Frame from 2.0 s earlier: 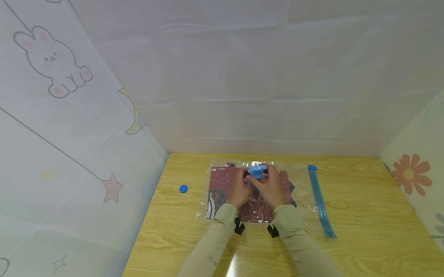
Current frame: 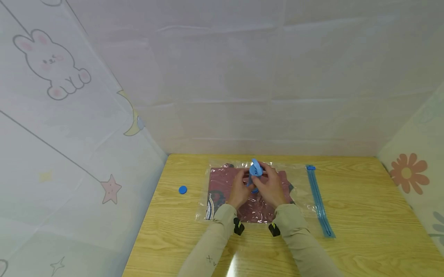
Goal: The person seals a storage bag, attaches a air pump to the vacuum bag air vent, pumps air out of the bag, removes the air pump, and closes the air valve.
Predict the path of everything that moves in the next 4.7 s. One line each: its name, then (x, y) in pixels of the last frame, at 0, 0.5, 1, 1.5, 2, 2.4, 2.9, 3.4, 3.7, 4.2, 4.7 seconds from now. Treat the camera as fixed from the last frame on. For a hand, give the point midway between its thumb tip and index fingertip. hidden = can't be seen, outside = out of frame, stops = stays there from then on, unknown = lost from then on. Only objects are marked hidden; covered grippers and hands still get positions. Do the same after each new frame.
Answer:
blue hand air pump: (255, 175) (257, 178) (258, 193) (261, 200) (274, 200) (291, 197) (322, 197) (338, 203) stops
left hand: (259, 176) (261, 177) (263, 192) (269, 204) (263, 203) (248, 206) unknown
right hand: (260, 169) (269, 172) (274, 184) (267, 199) (282, 204) (299, 202) (330, 202) (346, 207) stops

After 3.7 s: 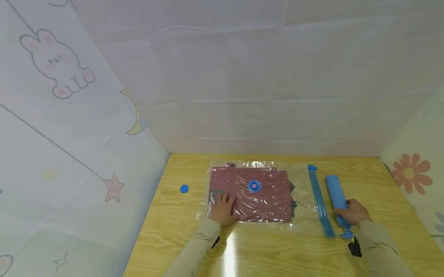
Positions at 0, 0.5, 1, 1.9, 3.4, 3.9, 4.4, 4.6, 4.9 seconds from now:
blue hand air pump: (339, 203) (340, 202) (340, 201) (341, 202) (350, 205) stops
round blue valve cap: (184, 189) (184, 189) (184, 189) (184, 189) (184, 189) (184, 189) (192, 186) (192, 187) (194, 192)
left hand: (242, 207) (242, 207) (242, 207) (243, 206) (242, 206) (215, 190) (198, 190) stops
right hand: (349, 207) (350, 206) (351, 205) (349, 194) (296, 210) stops

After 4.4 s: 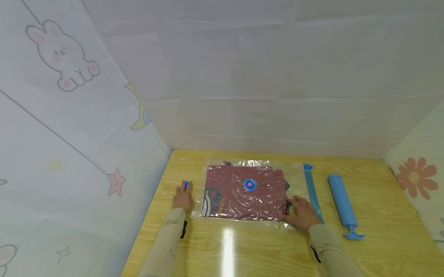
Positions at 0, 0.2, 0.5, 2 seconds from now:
round blue valve cap: (186, 185) (186, 185) (188, 190) (232, 180)
left hand: (194, 189) (193, 189) (193, 191) (237, 180)

